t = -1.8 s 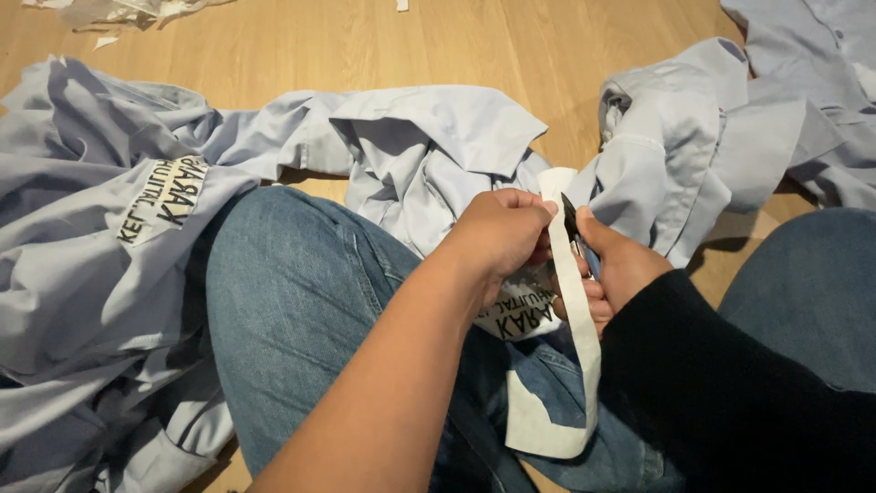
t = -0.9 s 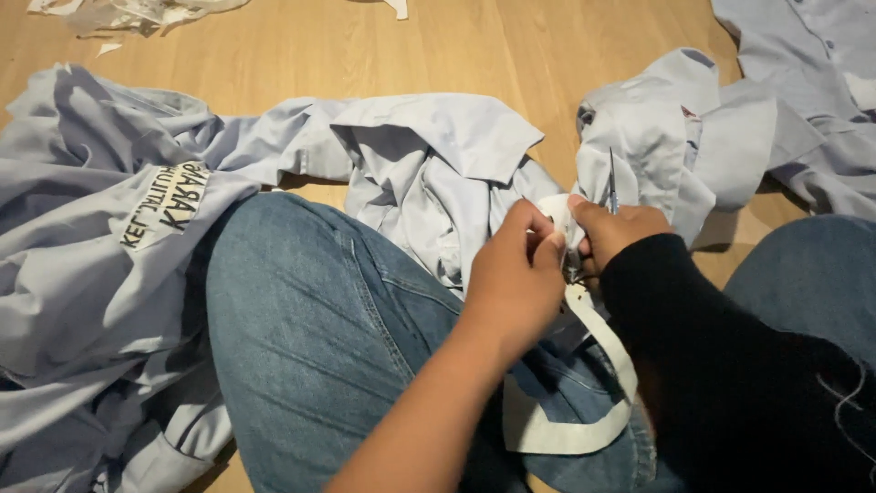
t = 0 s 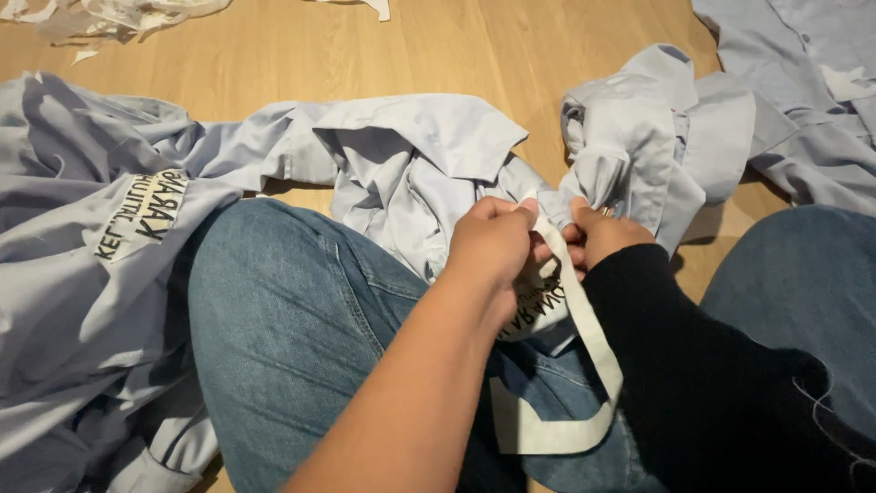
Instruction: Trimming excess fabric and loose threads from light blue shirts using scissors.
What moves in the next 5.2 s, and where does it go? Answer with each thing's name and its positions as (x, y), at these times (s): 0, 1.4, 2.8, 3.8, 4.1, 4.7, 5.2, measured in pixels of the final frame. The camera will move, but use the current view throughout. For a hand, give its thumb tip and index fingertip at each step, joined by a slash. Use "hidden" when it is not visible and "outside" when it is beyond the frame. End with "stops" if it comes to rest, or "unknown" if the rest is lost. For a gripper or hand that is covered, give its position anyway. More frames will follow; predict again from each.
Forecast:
small thread snips: (608, 203) (623, 197) (565, 262) (552, 269) (549, 263) (556, 270) (553, 259)
white backing fabric strip: (602, 356) (611, 349) (565, 361) (544, 369) (536, 370) (544, 368) (553, 366)
left hand: (527, 207)/(533, 218) (529, 209)/(513, 207) (540, 248)/(540, 214) (523, 230)/(527, 236) (539, 235)/(539, 242) (529, 242)/(534, 246) (517, 240)/(522, 236)
right hand: (578, 204)/(568, 234) (579, 209)/(572, 243) (570, 223)/(550, 288) (551, 228)/(536, 288) (550, 224)/(531, 281) (549, 230)/(539, 280) (552, 220)/(541, 278)

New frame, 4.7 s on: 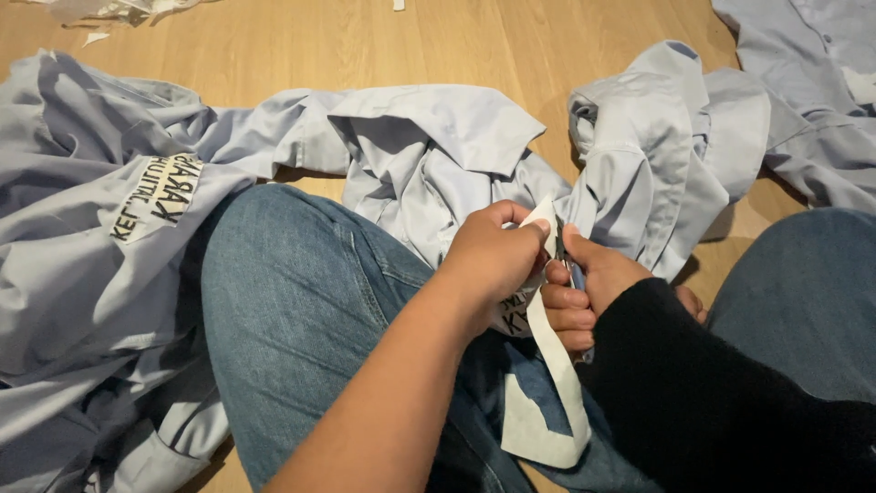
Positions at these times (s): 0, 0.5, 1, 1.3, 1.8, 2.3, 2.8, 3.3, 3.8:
white backing fabric strip: (558, 364) (566, 363) (559, 361) (571, 357) (583, 352) (608, 363) (598, 356) (595, 353) (585, 359)
left hand: (547, 237)/(551, 241) (534, 235)/(538, 231) (532, 234)/(538, 236) (536, 239)/(540, 234) (539, 234)/(539, 229) (529, 248)/(551, 231) (542, 206)/(542, 210) (538, 180)/(535, 192) (537, 190)/(519, 204)
right hand: (565, 226)/(554, 277) (569, 216)/(556, 274) (564, 213)/(551, 271) (565, 212)/(555, 270) (566, 211)/(562, 270) (569, 211)/(578, 271) (567, 212)/(569, 268) (571, 221)/(573, 283) (576, 213)/(575, 279)

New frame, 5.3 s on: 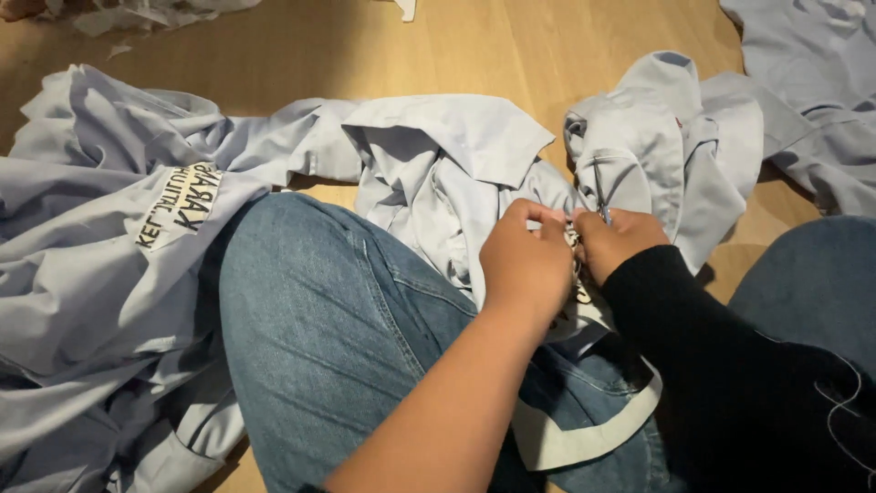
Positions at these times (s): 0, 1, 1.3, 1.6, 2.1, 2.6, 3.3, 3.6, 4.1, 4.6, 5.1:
small thread snips: (601, 199) (594, 269) (584, 266) (573, 263) (571, 266) (624, 260) (596, 214) (612, 204) (642, 192) (593, 185) (604, 194)
white backing fabric strip: (643, 400) (654, 387) (651, 384) (645, 389) (643, 392) (662, 365) (658, 415) (643, 422) (669, 396) (649, 387) (634, 385)
left hand: (547, 220)/(558, 227) (541, 225)/(544, 227) (533, 228)/(539, 234) (528, 235)/(539, 239) (533, 239)/(541, 246) (539, 217)/(548, 227) (547, 242)/(545, 252) (558, 236)/(553, 234) (549, 197)/(544, 192) (542, 230)/(545, 232) (551, 227)/(537, 218)
right hand: (586, 224)/(580, 247) (585, 231)/(588, 296) (572, 230)/(580, 288) (560, 225)/(569, 284) (558, 229)/(570, 287) (599, 216)/(612, 278) (568, 234)/(591, 253) (580, 232)/(577, 254) (598, 186)/(627, 244) (562, 215)/(569, 244) (572, 200)/(577, 243)

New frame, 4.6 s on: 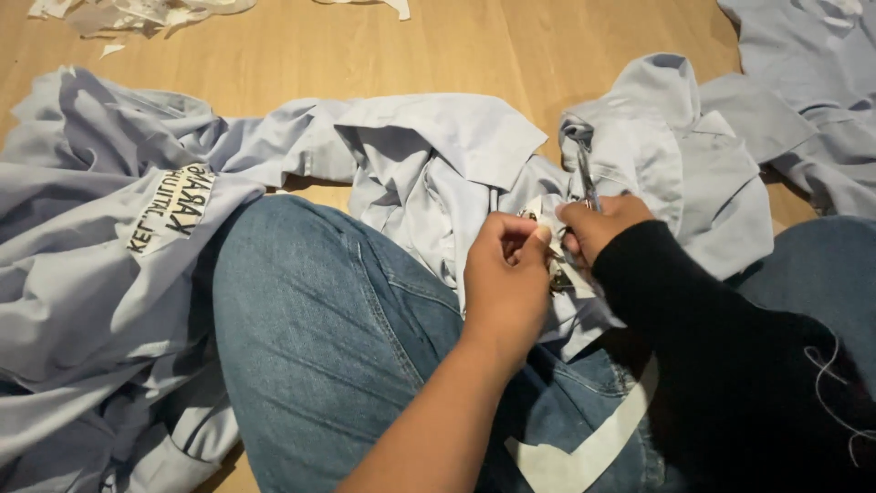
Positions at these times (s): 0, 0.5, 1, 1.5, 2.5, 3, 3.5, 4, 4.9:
small thread snips: (589, 185) (600, 194) (594, 267) (578, 265) (563, 259) (561, 256) (574, 274) (579, 187) (625, 177)
white backing fabric strip: (643, 389) (629, 387) (631, 383) (632, 384) (630, 389) (631, 388) (634, 388) (639, 371) (638, 379)
left hand: (537, 231)/(540, 233) (546, 228)/(532, 219) (529, 225)/(528, 217) (530, 230)/(529, 227) (526, 232)/(529, 233) (535, 226)/(541, 233) (531, 195)/(508, 197) (529, 226)/(500, 227) (515, 207)/(525, 222)
right hand: (557, 215)/(565, 245) (567, 201)/(573, 244) (597, 226)/(596, 302) (566, 217)/(565, 285) (550, 214)/(565, 284) (548, 216)/(567, 278) (556, 230)/(577, 294) (567, 171)/(572, 245) (577, 202)/(587, 220)

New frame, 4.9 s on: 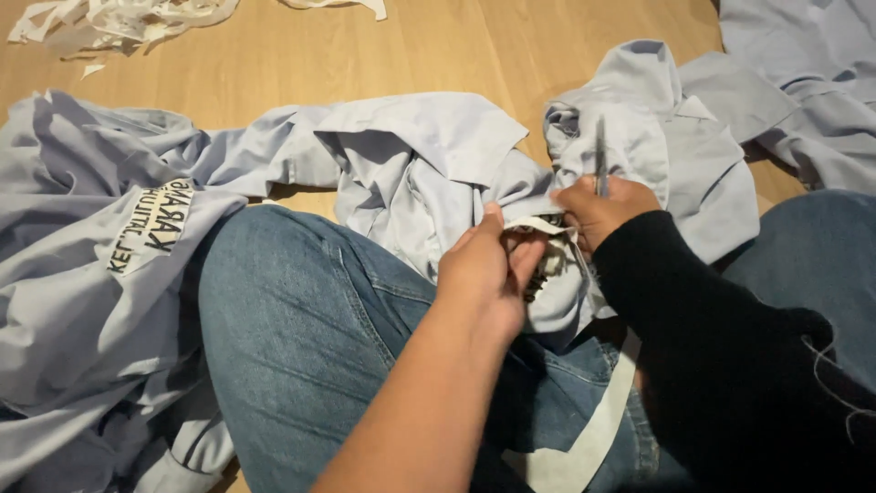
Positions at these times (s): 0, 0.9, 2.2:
small thread snips: (602, 167) (580, 198) (602, 147)
left hand: (493, 204)/(506, 218) (516, 240)/(478, 213) (490, 272)/(471, 209)
right hand: (556, 195)/(567, 213) (550, 232)/(571, 236) (567, 167)/(574, 175)

